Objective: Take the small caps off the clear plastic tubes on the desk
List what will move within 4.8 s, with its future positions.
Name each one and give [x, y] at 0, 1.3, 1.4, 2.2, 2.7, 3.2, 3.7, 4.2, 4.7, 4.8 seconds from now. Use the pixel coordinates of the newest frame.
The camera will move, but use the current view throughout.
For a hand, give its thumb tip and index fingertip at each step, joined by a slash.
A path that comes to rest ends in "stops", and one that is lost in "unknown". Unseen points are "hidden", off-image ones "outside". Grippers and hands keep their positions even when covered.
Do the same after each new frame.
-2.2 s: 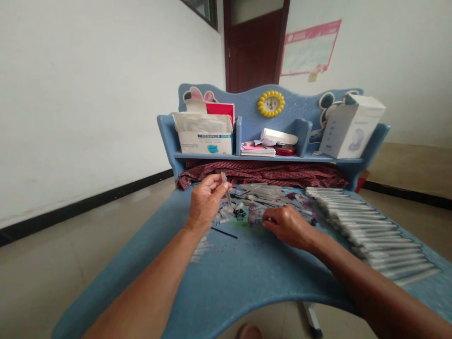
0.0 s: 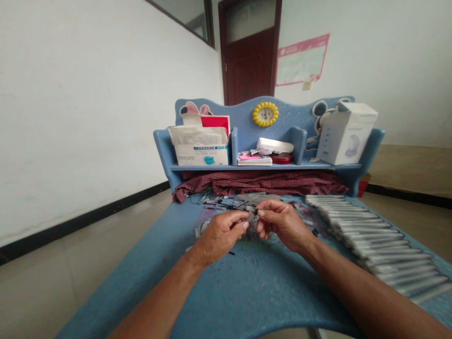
clear plastic pen tube: [251, 217] [253, 230] [252, 232] [250, 231] [252, 233] [252, 233] [250, 234] [234, 243] [230, 249] [229, 248]
left hand: [248, 226]/[252, 218] [251, 237]/[253, 237] [252, 238]/[254, 238] [251, 239]/[250, 241] [251, 240]/[248, 242] [249, 242]/[247, 240] [248, 243]/[246, 242] [233, 228]/[232, 229] [198, 245]/[199, 247] [196, 246]/[197, 248]
right hand: [260, 213]/[258, 211] [257, 228]/[263, 237] [257, 227]/[265, 238] [254, 225]/[261, 237] [255, 221]/[264, 237] [251, 224]/[265, 240] [250, 228]/[263, 240] [252, 242]/[258, 244] [251, 246]/[256, 250] [250, 246]/[255, 250]

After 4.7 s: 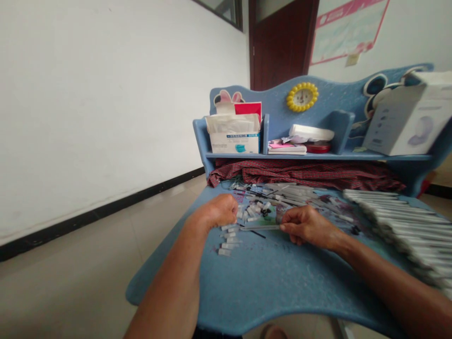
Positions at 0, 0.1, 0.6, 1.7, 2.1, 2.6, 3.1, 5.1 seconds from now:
clear plastic pen tube: [261, 228] [260, 227] [260, 225] [261, 219] [262, 214] [264, 208] [263, 206] hidden
small clear pen cap: hidden hidden hidden [239, 218] [240, 213] [245, 202] [246, 196] hidden
left hand: [232, 221]/[233, 222] [230, 222]/[231, 223] [224, 227]/[227, 227] [235, 219]/[237, 219] [238, 217]/[239, 215] [244, 205]/[243, 202] [248, 195]/[243, 196] [259, 195]/[255, 199]
right hand: [281, 228]/[286, 233] [281, 229]/[286, 233] [279, 227]/[285, 232] [282, 220]/[284, 226] [283, 218]/[287, 223] [283, 217]/[287, 222] [281, 217]/[284, 227] outside

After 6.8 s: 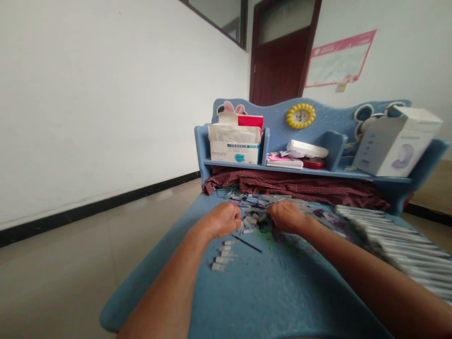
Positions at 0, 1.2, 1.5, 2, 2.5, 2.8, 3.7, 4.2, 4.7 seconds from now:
clear plastic pen tube: hidden [253, 208] [249, 203] [235, 197] [237, 199] [239, 200] [241, 194] [225, 185] [233, 188]
thin black pen refill: [247, 244] [247, 244] [247, 244] [251, 244] [274, 234] [271, 232] [253, 195] hidden hidden
left hand: [242, 225]/[239, 228] [256, 215]/[252, 221] [255, 204]/[251, 210] [240, 194]/[237, 199] [241, 195]/[238, 201] [244, 197]/[241, 202] [240, 191]/[242, 196] [222, 185]/[228, 182] [230, 186]/[235, 190]
right hand: [276, 215]/[274, 216] [266, 223]/[266, 226] [258, 219]/[265, 228] [272, 253]/[271, 259] [294, 249]/[297, 257] [290, 246]/[295, 255] [261, 194]/[262, 197] [281, 209]/[282, 214] [269, 228]/[268, 227]

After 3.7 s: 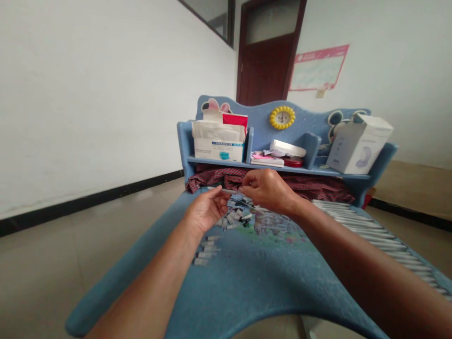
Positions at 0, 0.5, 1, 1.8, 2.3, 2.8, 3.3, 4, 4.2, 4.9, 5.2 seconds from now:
clear plastic pen tube: [225, 191] [208, 183] [216, 186] [229, 196] [235, 200] stops
left hand: [224, 189]/[225, 193] [205, 183]/[211, 180] [213, 184]/[218, 188] [230, 192]/[234, 198] [238, 196]/[240, 203] stops
right hand: [243, 190]/[244, 194] [262, 205]/[263, 210] [251, 224]/[250, 223] [250, 221]/[252, 222] [252, 218]/[254, 221] [253, 220]/[255, 225] [251, 216]/[253, 225] [248, 217]/[250, 229] [251, 215]/[248, 226] [250, 217]/[253, 223] [250, 218]/[252, 223]

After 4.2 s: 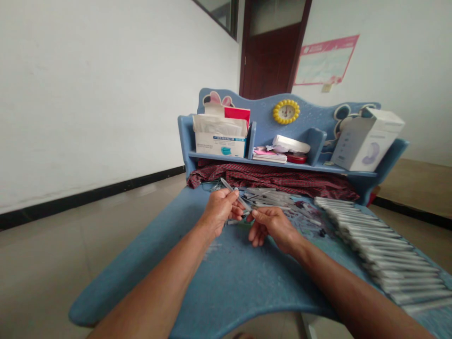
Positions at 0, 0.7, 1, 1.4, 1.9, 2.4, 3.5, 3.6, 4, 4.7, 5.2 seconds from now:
clear plastic pen tube: [237, 196] [236, 195] [236, 195] [236, 195] [237, 195] [236, 195] [240, 191] [242, 193] [250, 196] [260, 209] [257, 212]
left hand: [241, 193]/[240, 199] [240, 193]/[240, 199] [240, 193]/[240, 200] [241, 192]/[241, 200] [242, 192]/[240, 200] [241, 192]/[241, 200] [246, 192]/[245, 197] [249, 195]/[248, 201] [239, 217]/[236, 219] [233, 215]/[232, 217] [233, 210]/[232, 210]
right hand: [251, 211]/[248, 222] [251, 213]/[253, 219] [250, 214]/[252, 219] [252, 211]/[252, 219] [251, 213]/[253, 219] [251, 212]/[252, 221] [259, 211]/[255, 220] [258, 212]/[254, 220] [258, 212]/[261, 221] [276, 214]/[278, 219] [274, 218]/[277, 222]

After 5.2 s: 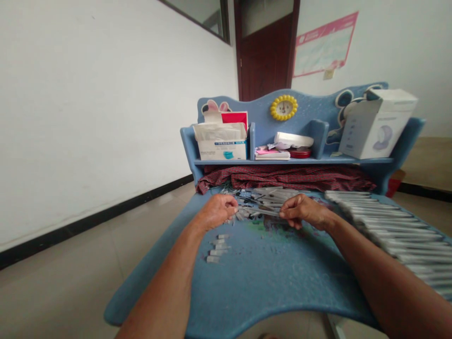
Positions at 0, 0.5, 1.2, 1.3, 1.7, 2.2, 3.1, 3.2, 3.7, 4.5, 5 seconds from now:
clear plastic pen tube: [263, 212] [260, 213] [248, 207] [248, 207] [251, 206] [255, 205] hidden hidden hidden hidden hidden
small clear pen cap: [237, 210] [241, 210] [235, 201] [235, 201] [240, 200] hidden hidden hidden hidden hidden hidden
left hand: [239, 211]/[239, 211] [241, 211]/[241, 211] [237, 198]/[234, 203] [238, 198]/[234, 202] [239, 197]/[235, 202] [247, 193]/[244, 202] [257, 202]/[251, 211] [257, 203]/[251, 211] [255, 205]/[251, 212] [233, 206]/[233, 209] [231, 204]/[230, 210]
right hand: [280, 216]/[284, 220] [279, 218]/[283, 223] [262, 215]/[269, 225] [263, 214]/[268, 224] [262, 213]/[268, 224] [261, 210]/[259, 207] [420, 226]/[410, 226] [420, 227]/[411, 227] [425, 229]/[410, 227] [285, 226]/[285, 227] [283, 205]/[280, 204]

